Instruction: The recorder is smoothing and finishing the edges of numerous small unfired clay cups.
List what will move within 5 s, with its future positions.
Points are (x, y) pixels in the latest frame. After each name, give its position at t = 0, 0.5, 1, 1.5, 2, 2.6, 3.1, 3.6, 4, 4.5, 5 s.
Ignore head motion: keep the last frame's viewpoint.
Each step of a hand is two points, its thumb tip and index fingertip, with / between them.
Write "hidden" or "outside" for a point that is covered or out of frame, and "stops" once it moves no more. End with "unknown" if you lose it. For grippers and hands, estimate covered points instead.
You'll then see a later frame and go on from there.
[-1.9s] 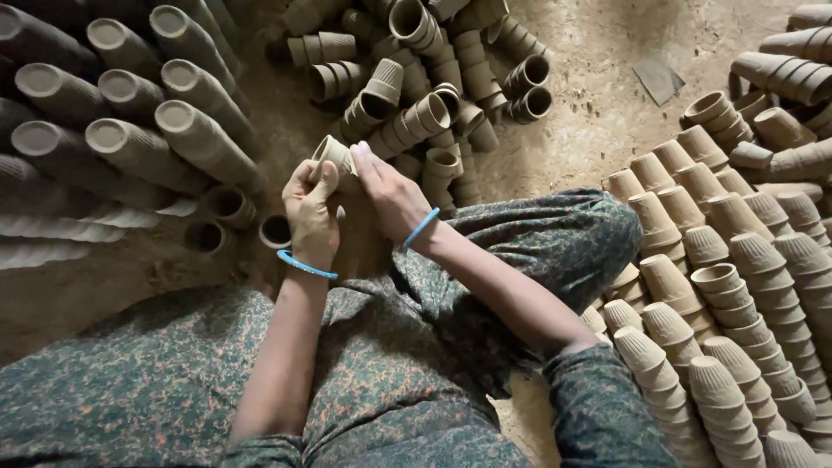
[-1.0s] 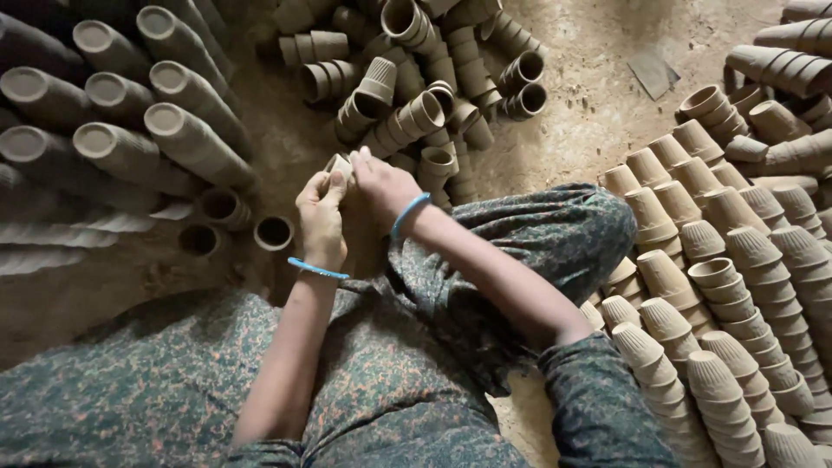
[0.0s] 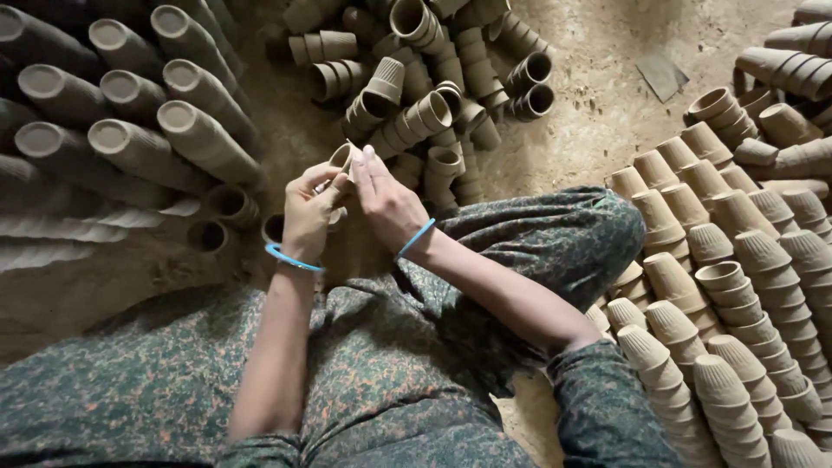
small clay cup: (345, 162) (332, 161) (344, 165) (339, 161) (336, 168) (336, 160) (344, 160) (327, 179) (326, 186) (305, 176) (296, 186)
piece of sandpaper: (351, 156) (353, 151) (354, 146) (358, 155) (363, 165) hidden hidden (372, 181) (365, 177) (325, 209) (307, 225)
left hand: (344, 177)/(348, 173) (332, 178)/(335, 170) (345, 187)/(346, 183) (336, 180)/(340, 179) (325, 174)/(334, 170) (340, 185)/(342, 181) (343, 180)/(344, 177) (298, 166)/(312, 158) (304, 165)/(314, 162) (277, 158)/(301, 155) (266, 166)/(295, 167)
right hand: (371, 186)/(361, 152) (363, 179)/(353, 145) (366, 172)/(360, 136) (365, 180)/(361, 142) (359, 198)/(350, 163) (362, 179)/(358, 147) (369, 175)/(361, 143) (385, 173)/(378, 138) (376, 152)/(369, 147) (336, 221)/(320, 187) (321, 238)/(303, 191)

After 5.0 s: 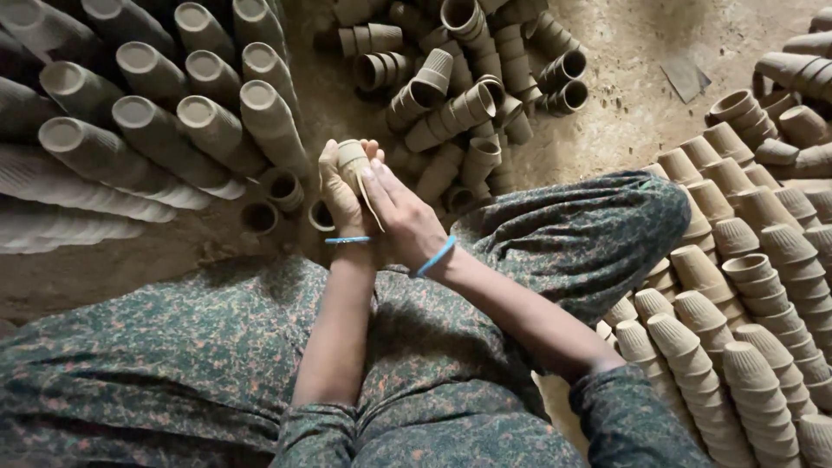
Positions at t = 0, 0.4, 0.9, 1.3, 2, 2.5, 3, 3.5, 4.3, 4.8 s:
small clay cup: (352, 164) (343, 161) (342, 166) (352, 170) (363, 170) (368, 173) (374, 176) (356, 167) (344, 168) (349, 169)
piece of sandpaper: (369, 199) (360, 208) (364, 199) (370, 193) (392, 179) (398, 177) (399, 175) (372, 213) (384, 181) (358, 214)
left hand: (326, 143)/(352, 145) (314, 141)/(338, 140) (313, 144)/(335, 139) (326, 150)/(328, 151) (343, 151)/(337, 151) (352, 153)/(346, 153) (356, 156)/(353, 156) (331, 145)/(343, 146) (307, 145)/(338, 143) (325, 150)/(347, 146)
right hand: (379, 213)/(369, 165) (372, 218)/(366, 175) (362, 212)/(370, 170) (370, 197)/(369, 186) (379, 192)/(378, 178) (382, 191)/(378, 183) (388, 189)/(374, 178) (376, 212)/(379, 172) (388, 205)/(394, 192) (360, 230)/(356, 169)

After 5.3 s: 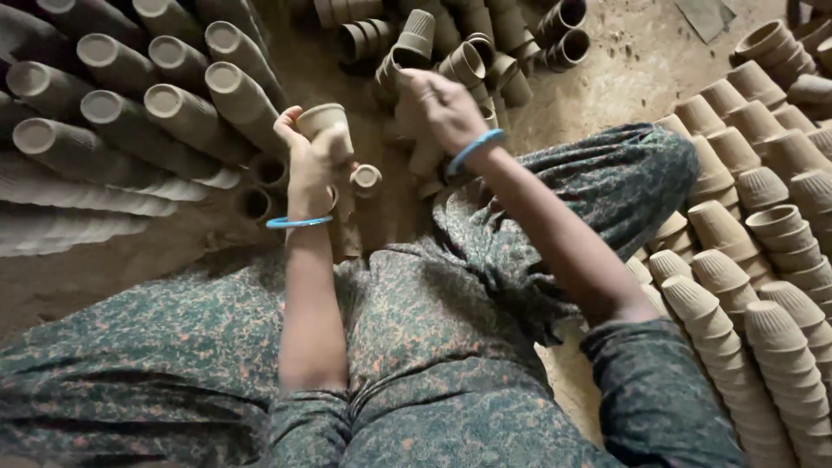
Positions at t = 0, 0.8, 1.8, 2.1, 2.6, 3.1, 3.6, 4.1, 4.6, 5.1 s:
small clay cup: (326, 131) (373, 167) (380, 169) (380, 169) hidden hidden hidden hidden hidden hidden
piece of sandpaper: (413, 114) (496, 74) (522, 44) (497, 65) (411, 126) (442, 127) (470, 106) (462, 119) (447, 132) (449, 128)
ribbed clay cup: (416, 34) (416, 34) (408, 31) (402, 75) (385, 130) (412, 118) (445, 102) (438, 107) (452, 88) (443, 109)
left hand: (324, 115)/(301, 109) (376, 182)/(363, 165) (413, 47)/outside (376, 72)/(381, 37) (379, 107)/(396, 113) (420, 86)/(425, 94) (429, 80)/(424, 92) (423, 81)/(423, 94) (428, 59)/(426, 76) (430, 78)/(430, 98)
right hand: (414, 79)/(400, 68) (500, 57)/(485, 42) (558, 9)/(535, 10) (519, 31)/(500, 29) (400, 185)/(380, 120) (430, 87)/(413, 101) (430, 121)/(446, 51) (429, 124)/(447, 51) (447, 95)/(447, 54) (441, 77)/(425, 89)

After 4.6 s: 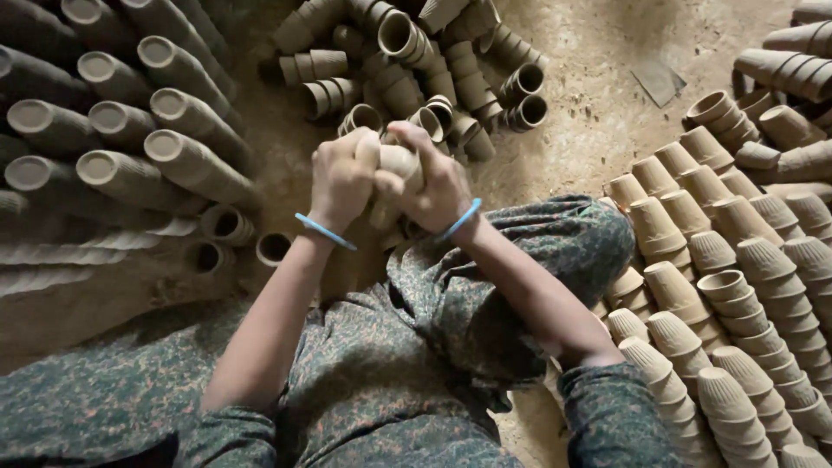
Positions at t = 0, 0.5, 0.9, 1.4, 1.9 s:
piece of sandpaper: (387, 205) (397, 196) (441, 166) (439, 162) (429, 161)
ribbed clay cup: (394, 165) (393, 183) (354, 193) (316, 216) (320, 224)
left hand: (374, 137)/(374, 150) (373, 156)/(377, 170) (324, 154)/(351, 168) (334, 217)/(324, 198) (355, 233)/(300, 210)
right hand: (386, 175)/(391, 134) (387, 152)/(376, 158) (444, 123)/(421, 121) (422, 147)/(422, 119) (409, 164)/(409, 128)

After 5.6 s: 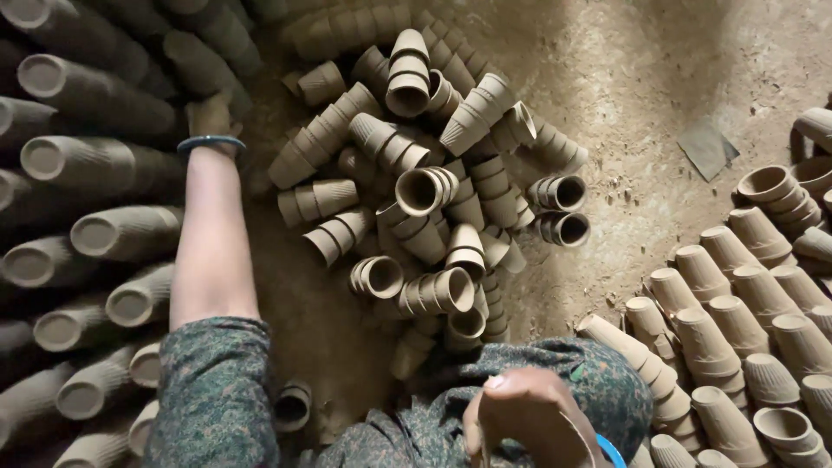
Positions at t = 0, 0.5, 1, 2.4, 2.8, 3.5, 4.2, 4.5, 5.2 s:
left hand: (219, 82)/(215, 97) (181, 51)/(177, 39) (204, 96)/(186, 70) outside/(294, 438) outside outside outside outside (322, 402)/(328, 393)

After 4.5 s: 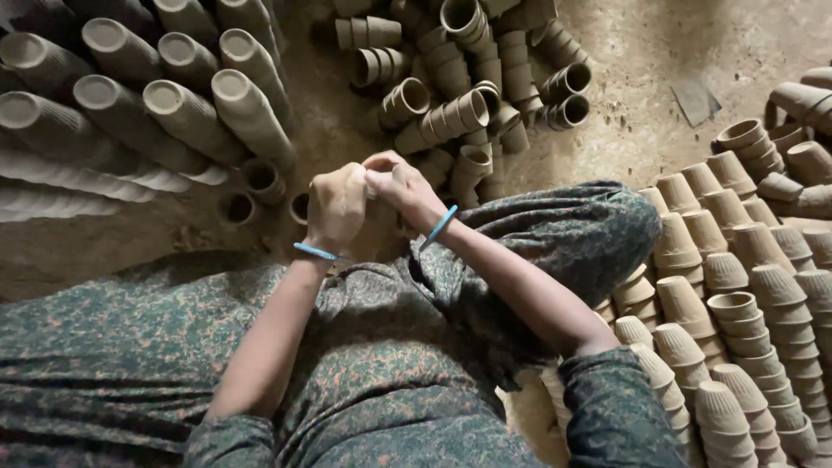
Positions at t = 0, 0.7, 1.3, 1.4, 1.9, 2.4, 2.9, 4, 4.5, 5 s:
piece of sandpaper: (394, 179) (459, 157) (393, 177) (400, 172) (447, 126) (446, 123) (420, 137) (396, 188) (418, 176) (397, 198)
small clay cup: (365, 178) (360, 148) (380, 179) (392, 177) (382, 149) (336, 157) (345, 157) stops
small clay cup: (300, 208) (300, 208) (300, 208) (300, 208) (300, 208) (300, 208) (305, 200) (385, 190) (374, 198) (383, 193)
left hand: (364, 176)/(367, 186) (349, 138)/(353, 140) (386, 145)/(399, 157) (395, 155)/(408, 168) (366, 135)/(372, 146) (349, 166)/(345, 145) (315, 211)/(298, 177) (380, 185)/(388, 192) (374, 187)/(376, 181) (382, 192)/(371, 191)
right hand: (372, 177)/(369, 170) (467, 111)/(445, 103) (361, 218)/(370, 136) (369, 198)/(379, 124) (415, 122)/(452, 75) (414, 127)/(440, 81) (393, 142)/(411, 94) (364, 191)/(375, 150) (397, 178)/(419, 116) (360, 212)/(374, 158)

